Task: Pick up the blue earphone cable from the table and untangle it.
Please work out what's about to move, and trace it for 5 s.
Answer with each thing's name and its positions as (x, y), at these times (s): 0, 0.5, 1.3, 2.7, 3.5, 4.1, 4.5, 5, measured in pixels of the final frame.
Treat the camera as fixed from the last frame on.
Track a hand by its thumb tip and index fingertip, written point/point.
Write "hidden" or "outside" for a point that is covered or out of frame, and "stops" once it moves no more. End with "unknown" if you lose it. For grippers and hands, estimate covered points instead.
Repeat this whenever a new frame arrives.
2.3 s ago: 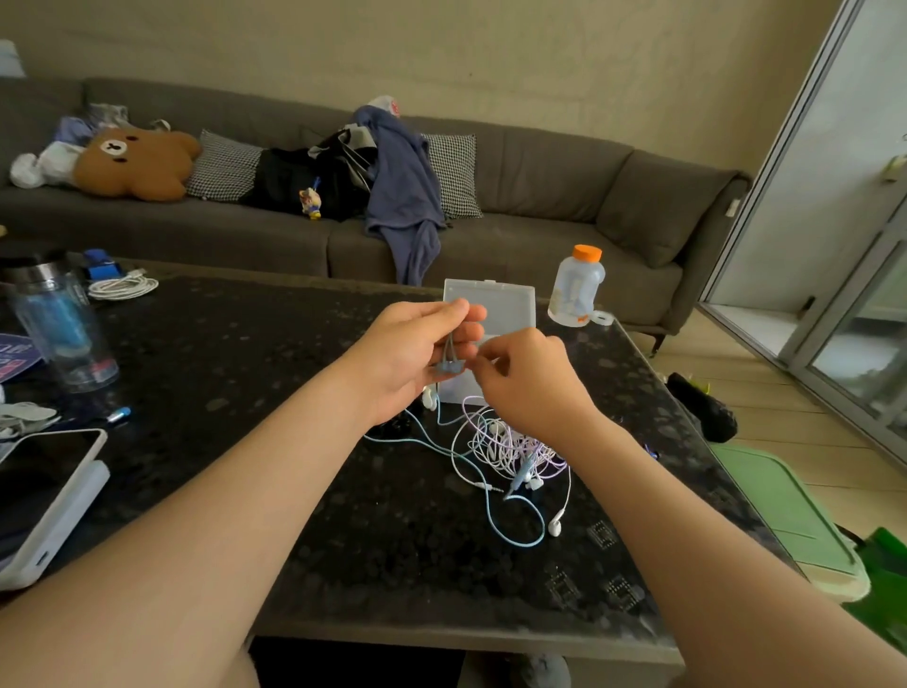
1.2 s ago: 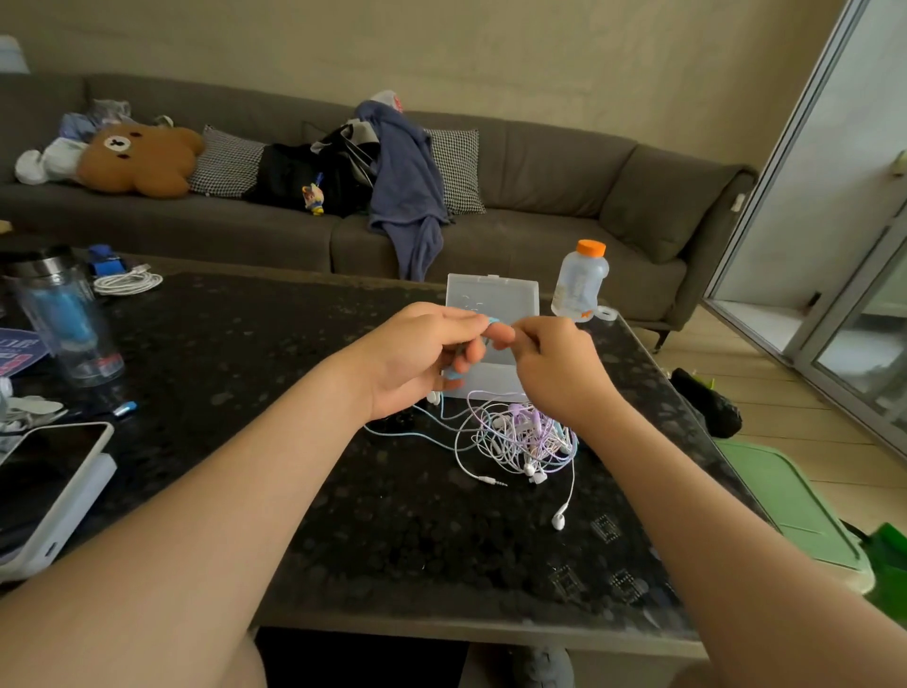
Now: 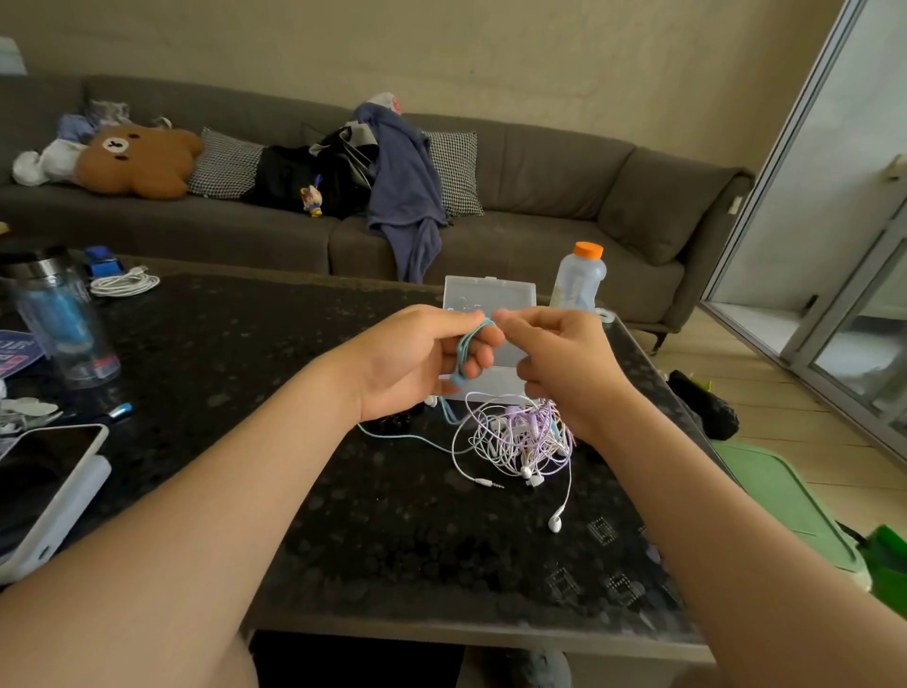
left hand: (481, 317)/(499, 349) (451, 317)/(476, 326) (458, 308)/(484, 320) (465, 331)/(468, 370) (454, 320)/(470, 343) (481, 319)/(508, 342) (469, 319)/(481, 315) (460, 335)/(481, 365)
right hand: (498, 312)/(497, 337) (457, 383)/(458, 412) (475, 383)/(469, 411) (499, 316)/(496, 344) (451, 353)/(447, 390) (516, 342)/(500, 360) (475, 378)/(465, 404) (530, 313)/(524, 323)

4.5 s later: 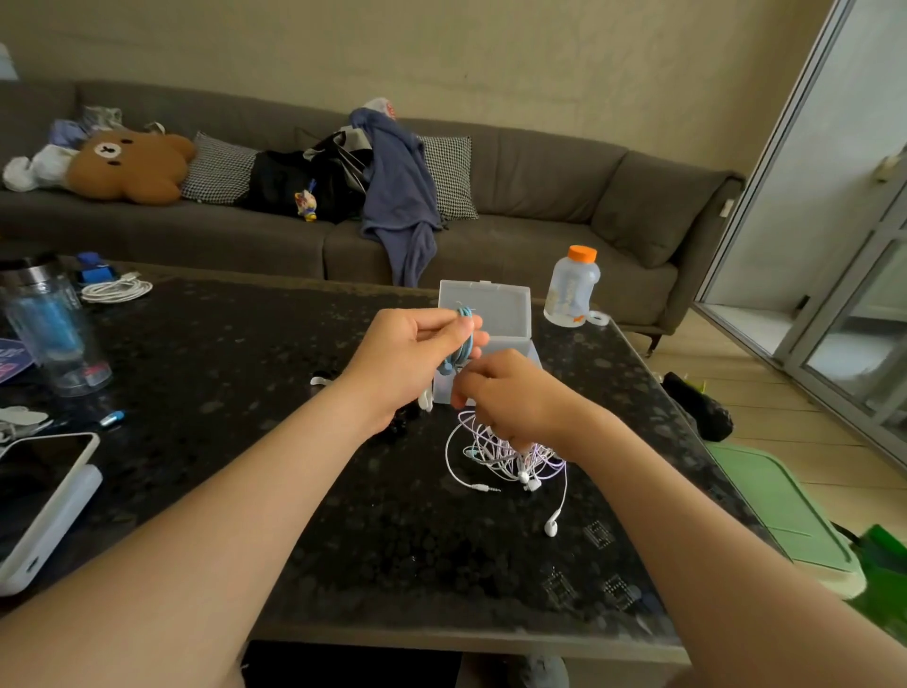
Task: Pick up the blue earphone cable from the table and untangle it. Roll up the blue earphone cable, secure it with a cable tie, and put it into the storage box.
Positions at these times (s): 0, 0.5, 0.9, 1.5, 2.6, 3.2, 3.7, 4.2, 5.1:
light blue earphone cable: (459, 345) (454, 362) (460, 335) (460, 372) (444, 339) (420, 351) (391, 356) (389, 346) (432, 360)
black cable tie: hidden hidden hidden hidden hidden hidden hidden (410, 385) (442, 354)
left hand: (463, 324)/(475, 319) (455, 339)/(475, 370) (457, 304)/(487, 311) (449, 362)/(459, 396) (434, 306)/(460, 334) (415, 314)/(414, 342) (387, 325)/(384, 347) (380, 319)/(384, 342) (427, 332)/(429, 361)
right hand: (469, 383)/(460, 409) (524, 318)/(518, 328) (487, 371)/(490, 414) (476, 351)/(475, 352) (452, 329)/(452, 344) (463, 364)/(447, 366) (384, 435)/(383, 410) (416, 365)/(430, 395) (444, 357)/(434, 336)

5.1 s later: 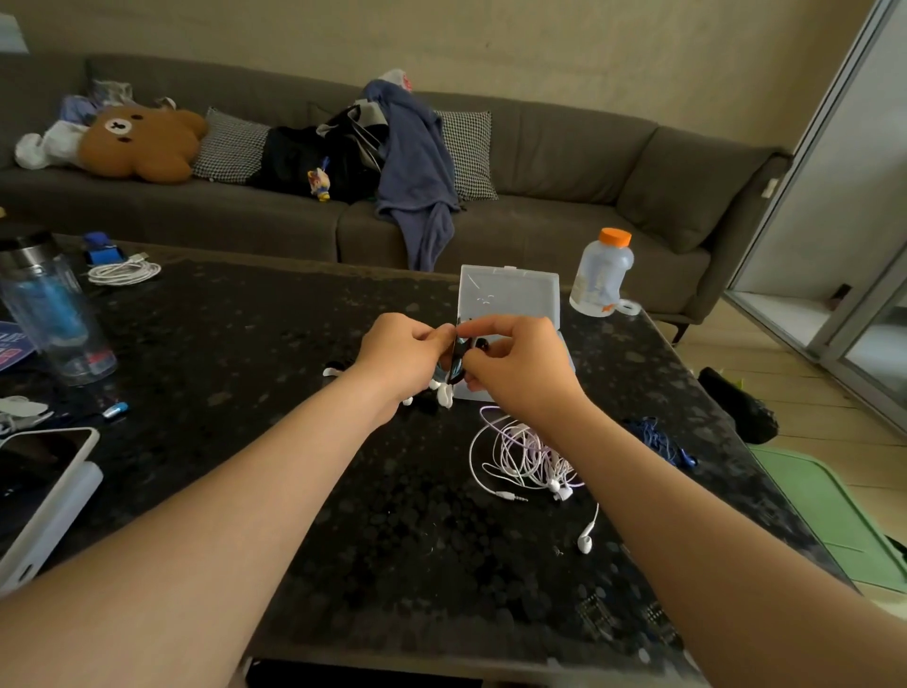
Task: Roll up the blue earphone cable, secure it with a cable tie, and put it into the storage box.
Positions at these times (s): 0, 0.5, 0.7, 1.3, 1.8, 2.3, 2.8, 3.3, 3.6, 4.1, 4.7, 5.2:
light blue earphone cable: (455, 355) (459, 349) (460, 347) (451, 356) (451, 361) (459, 356) (464, 344) (489, 335) (471, 325) (481, 306) (476, 342) (473, 370)
black cable tie: (466, 349) (483, 343) (493, 333) (493, 332) (492, 336) (484, 355) (474, 330) (477, 323) (466, 335) (478, 326) (469, 344) (475, 360)
left hand: (450, 324)/(451, 356) (460, 318)/(463, 356) (454, 315)/(461, 351) (451, 319)/(456, 339) (455, 321)/(455, 339) (461, 309)/(461, 335) (458, 309)/(469, 323) (492, 321)/(500, 324) (463, 293)/(488, 309) (477, 287)/(488, 292) (473, 301)/(493, 313) (491, 319)/(502, 338)
right hand: (469, 352)/(458, 329) (460, 347)/(473, 334) (490, 347)/(478, 341) (474, 343)/(486, 305) (471, 343)/(475, 309) (472, 357)/(454, 340) (455, 345)/(484, 298) (461, 351)/(485, 303) (469, 334)/(479, 288) (496, 323)/(500, 302) (497, 304)/(496, 325) (503, 336)/(498, 335)

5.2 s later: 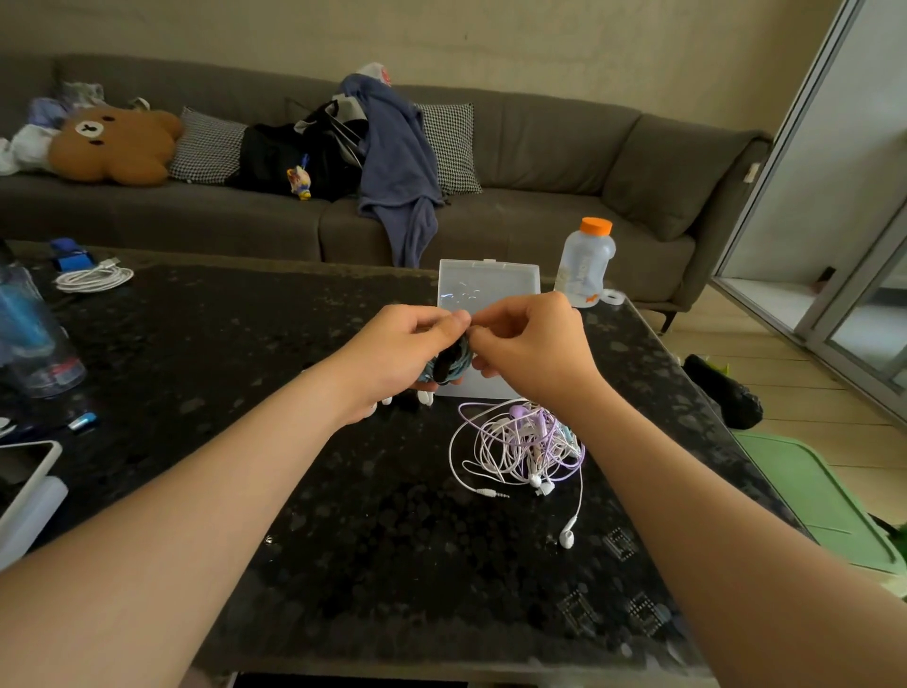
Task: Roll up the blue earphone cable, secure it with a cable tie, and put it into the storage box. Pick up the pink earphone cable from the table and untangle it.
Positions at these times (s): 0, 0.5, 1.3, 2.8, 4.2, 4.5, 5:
light blue earphone cable: (448, 366) (464, 336) (498, 308) hidden hidden hidden (464, 371)
black cable tie: (449, 356) (454, 339) (488, 315) hidden hidden hidden (466, 357)
tangled pink and white earphones: (522, 444) (522, 444) (522, 444) (522, 444) (484, 411) (465, 396) (479, 428)
left hand: (463, 313)/(477, 332) (459, 307)/(469, 318) (480, 287)/(495, 306) (449, 375)/(445, 365) (419, 297)/(412, 303) (426, 318)/(396, 262) (458, 409)/(449, 406)
right hand: (477, 330)/(473, 329) (472, 339)/(476, 354) (501, 319)/(500, 307) (464, 347)/(479, 339) (511, 326)/(507, 346) (551, 256)/(517, 328) (611, 223)/(584, 275)

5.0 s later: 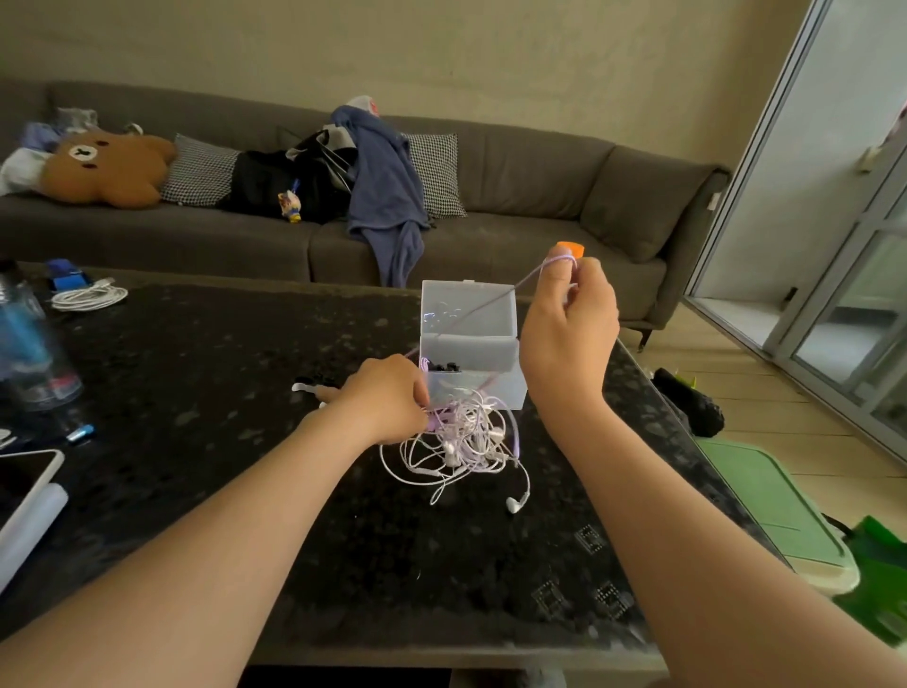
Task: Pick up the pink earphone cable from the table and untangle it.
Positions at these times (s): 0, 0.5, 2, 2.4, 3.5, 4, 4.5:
tangled pink and white earphones: (459, 433) (455, 446) stops
left hand: (440, 416)/(432, 414) (407, 390)/(405, 418) (431, 458)/(435, 444) (448, 423)/(439, 423) (451, 441)/(459, 437) (454, 409)/(460, 410) (449, 311)/(452, 315)
right hand: (569, 250)/(548, 294) (505, 352)/(510, 365) (507, 370)/(508, 380) (523, 393)/(529, 404) (477, 442)/(468, 417) (485, 431)/(473, 420) (463, 400)/(465, 411)

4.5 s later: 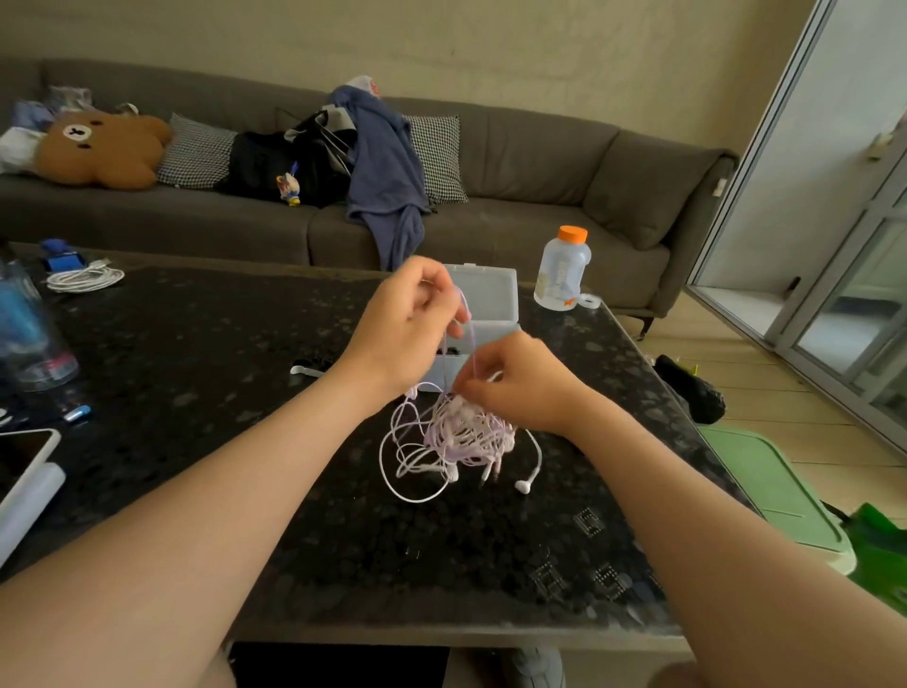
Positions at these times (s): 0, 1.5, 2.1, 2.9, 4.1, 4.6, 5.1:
tangled pink and white earphones: (453, 433) (483, 414) (483, 416) (466, 429) (462, 433) stops
left hand: (450, 292)/(452, 296) (398, 400)/(378, 370) (405, 416)/(371, 389) (436, 286)/(442, 296) (465, 304)/(474, 332) (467, 372)/(481, 379) (402, 295)/(419, 295)
right hand: (463, 382)/(465, 394) (508, 368)/(481, 370) (507, 366)/(493, 364) (514, 402)/(506, 409) (491, 298)/(471, 324) (564, 221)/(522, 264) (469, 335)/(466, 354)

